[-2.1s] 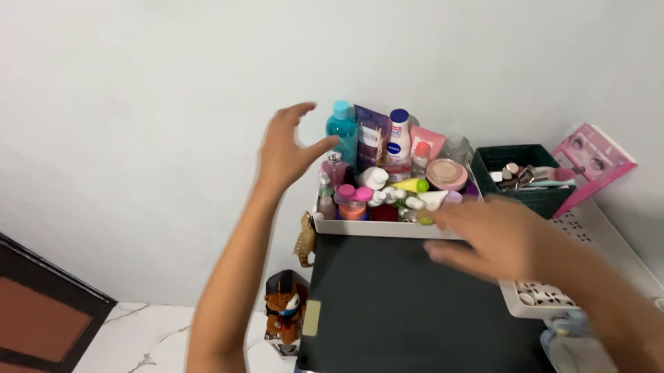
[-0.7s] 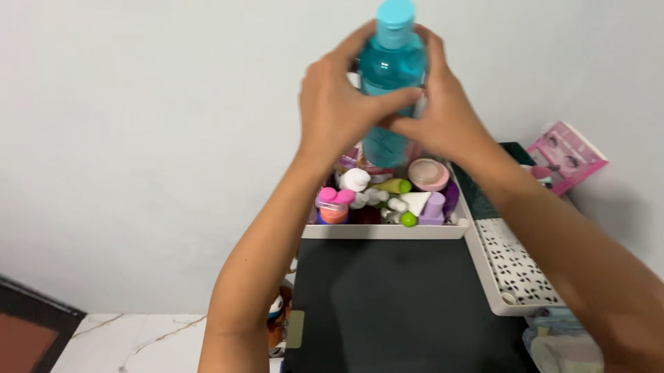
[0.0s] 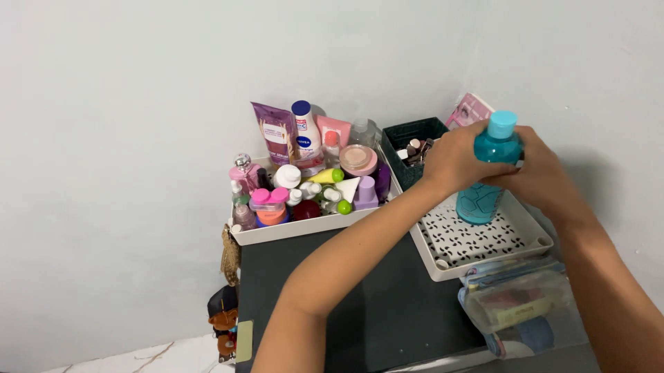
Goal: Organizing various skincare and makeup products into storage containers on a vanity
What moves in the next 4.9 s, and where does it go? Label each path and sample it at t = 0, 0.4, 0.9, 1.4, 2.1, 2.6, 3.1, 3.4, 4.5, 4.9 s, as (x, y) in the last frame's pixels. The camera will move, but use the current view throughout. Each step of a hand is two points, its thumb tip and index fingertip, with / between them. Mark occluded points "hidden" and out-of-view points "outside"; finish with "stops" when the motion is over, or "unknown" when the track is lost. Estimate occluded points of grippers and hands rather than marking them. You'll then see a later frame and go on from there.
teal bottle with light blue cap: (490, 168) (497, 166) (507, 158) (502, 152) stops
black round compact: hidden hidden hidden hidden hidden hidden (382, 159) (387, 154) (433, 201) (434, 203)
pink round compact: (358, 164) (358, 164) (358, 164) hidden hidden (374, 162) (371, 162) (371, 159) (390, 158) (400, 160)
small clear jar of beige powder: (356, 156) (356, 156) (356, 156) hidden hidden hidden (363, 158) (363, 156) (384, 153) (395, 154)
left hand: (517, 167)/(500, 136) (520, 162)/(506, 119) (519, 163)/(496, 114) (378, 160)/(382, 147) (381, 167)/(368, 146) (372, 171)/(376, 150) (371, 175)/(376, 148) (372, 173)/(372, 143) (392, 175)/(391, 146) (404, 177)/(404, 146)
right hand: (484, 178)/(499, 134) (494, 173)/(510, 133) (509, 166)/(527, 130) (465, 144)/(481, 149) (375, 172)/(369, 131) (376, 180)/(368, 138) (374, 181)/(375, 138) (386, 173)/(392, 140) (426, 222)/(450, 204) (435, 221)/(449, 201)

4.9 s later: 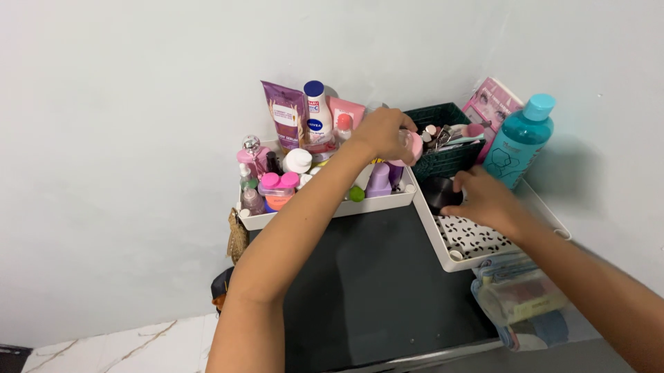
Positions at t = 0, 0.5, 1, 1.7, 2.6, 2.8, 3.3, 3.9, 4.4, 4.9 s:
black round compact: (442, 193) (448, 208) stops
pink round compact: (410, 147) (455, 165) (451, 189) (442, 192) (448, 199) stops
small clear jar of beige powder: (405, 141) (442, 162) (432, 146) (443, 164) (451, 186) (449, 186) (442, 185) (433, 184) (469, 181) (472, 187)
dark red round compact: (322, 148) (322, 148) (322, 148) (322, 148) (322, 148) (322, 148) (341, 135) (374, 112) (448, 184) (447, 182)
left hand: (413, 165)/(415, 133) (457, 176)/(453, 153) (449, 165)/(437, 133) (446, 182)/(444, 155) (455, 203)/(442, 175) (453, 198)/(445, 173) (336, 155)/(328, 140) (362, 112)/(359, 105) (428, 182)/(435, 177) (422, 176)/(429, 177)
right hand: (442, 211)/(458, 191) (440, 188)/(456, 150) (450, 205)/(465, 189) (443, 213)/(454, 179) (454, 189)/(452, 182) (453, 190)/(453, 179) (355, 158)/(356, 151) (385, 131)/(388, 91) (466, 187)/(465, 176) (453, 196)/(464, 172)

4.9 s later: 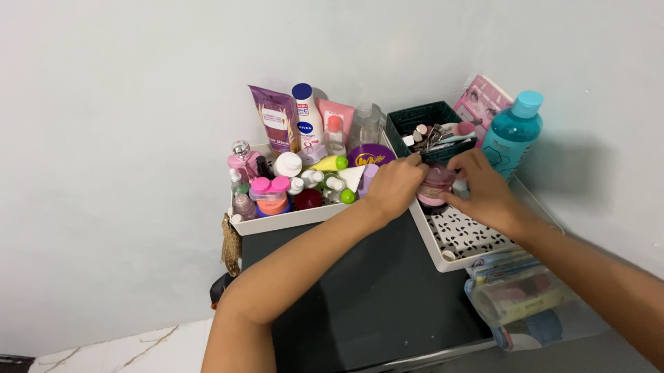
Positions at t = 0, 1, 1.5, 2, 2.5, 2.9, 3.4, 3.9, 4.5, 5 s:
teal bottle with light blue cap: (509, 137) (509, 137) (509, 137) (509, 137) (509, 137) (509, 137) (509, 137) (509, 137) (499, 147) (494, 145)
small clear jar of beige powder: (461, 185) (457, 171) (447, 175) (443, 176) (478, 149) (472, 153) (447, 170) (439, 168) stops
lavender compact case: (312, 152) (312, 152) (324, 139) (335, 126) (446, 184) (446, 177) (428, 182) stops
left hand: (412, 176)/(419, 177) (399, 157)/(397, 158) (322, 150)/(323, 141) (335, 139)/(325, 133) (441, 194)/(445, 178) (440, 181)/(439, 178) (417, 175)/(411, 173) (322, 144)/(322, 152) (346, 158)/(342, 164) (342, 164)/(341, 170)
right hand: (442, 195)/(453, 171) (452, 183)/(468, 147) (442, 187)/(457, 154) (437, 191)/(455, 159) (466, 162)/(497, 131) (468, 167)/(494, 132) (443, 180)/(462, 155) (437, 174)/(458, 146) (475, 161)/(530, 112) (469, 162)/(527, 108)

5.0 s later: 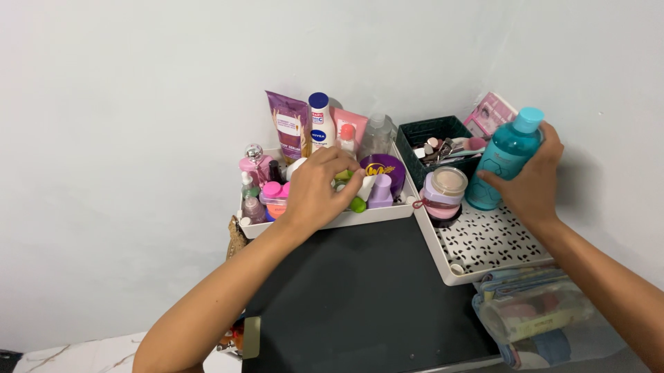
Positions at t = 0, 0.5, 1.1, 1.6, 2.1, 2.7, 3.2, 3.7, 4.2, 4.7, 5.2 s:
purple lotion tube: (289, 125) (289, 125) (287, 133) (279, 73) (547, 170) (536, 179) (529, 172) (533, 164) stops
white Nivea bottle with blue cap: (321, 124) (321, 124) (321, 124) (321, 124) (321, 124) (321, 124) (321, 124) (321, 124) (304, 127) (445, 106) (510, 191)
left hand: (360, 170)/(357, 175) (238, 120)/(241, 119) (274, 108)/(273, 99) (247, 26)/(251, 26) (524, 122)/(532, 84) (508, 149)/(508, 147) (475, 141)/(473, 143) (303, 105)/(297, 80) (304, 111)/(300, 90) (457, 81)/(455, 38) (526, 172)/(535, 146)

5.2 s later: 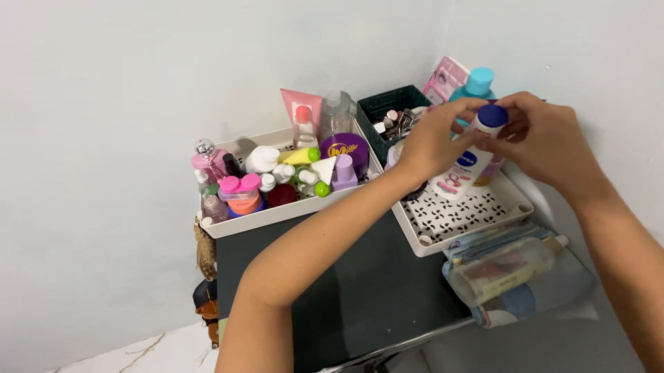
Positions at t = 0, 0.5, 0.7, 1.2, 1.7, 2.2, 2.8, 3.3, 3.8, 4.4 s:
white Nivea bottle with blue cap: (469, 153) (450, 149) (445, 148) (448, 127) stops
pink tube: (302, 108) (302, 108) (302, 108) (302, 108) (289, 94) (378, 56) (485, 163) (494, 174) (513, 175) (494, 189)
left hand: (481, 131)/(487, 104) (455, 131)/(459, 101) (439, 130)/(442, 99) (276, 100)/(287, 76) (268, 76)/(278, 76) outside/(346, 3) (475, 124)/(488, 126) (483, 138)/(491, 137) (498, 132)/(521, 129) (309, 92)/(314, 76)
right hand: (476, 143)/(490, 116) (449, 139)/(476, 106) (445, 134)/(465, 100) (314, 103)/(313, 92) (303, 72)/(303, 75) outside/(452, 7) (529, 140)/(521, 138) (532, 151)/(523, 147) (549, 154)/(549, 147) (340, 109)/(341, 79)

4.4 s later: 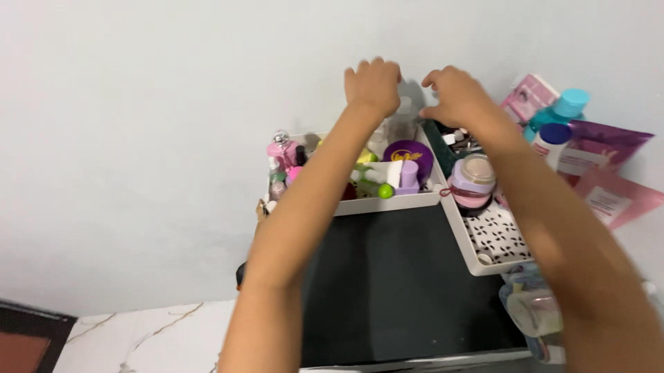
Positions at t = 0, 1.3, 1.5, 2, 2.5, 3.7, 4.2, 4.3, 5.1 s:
clear bottle with translucent cap: (402, 120) (572, 201) (574, 206) (562, 219) (561, 217) (531, 221) stops
small clear bottle with coral cap: (378, 140) (378, 140) (378, 140) (378, 140) (378, 140) (401, 98) (517, 198) (512, 200) (486, 194)
left hand: (389, 93)/(397, 78) (605, 174)/(592, 159) (594, 186)/(589, 171) (571, 204)/(571, 180) (570, 190)/(558, 183) (413, 78)/(398, 84) (528, 181)/(508, 177) (523, 186)/(506, 182) (481, 184)/(479, 174)
right hand: (419, 115)/(424, 84) (575, 198)/(618, 170) (577, 209)/(617, 184) (566, 212)/(590, 178) (568, 200)/(584, 171) (405, 94)/(405, 79) (521, 194)/(523, 174) (517, 195)/(519, 177) (498, 172)/(507, 150)

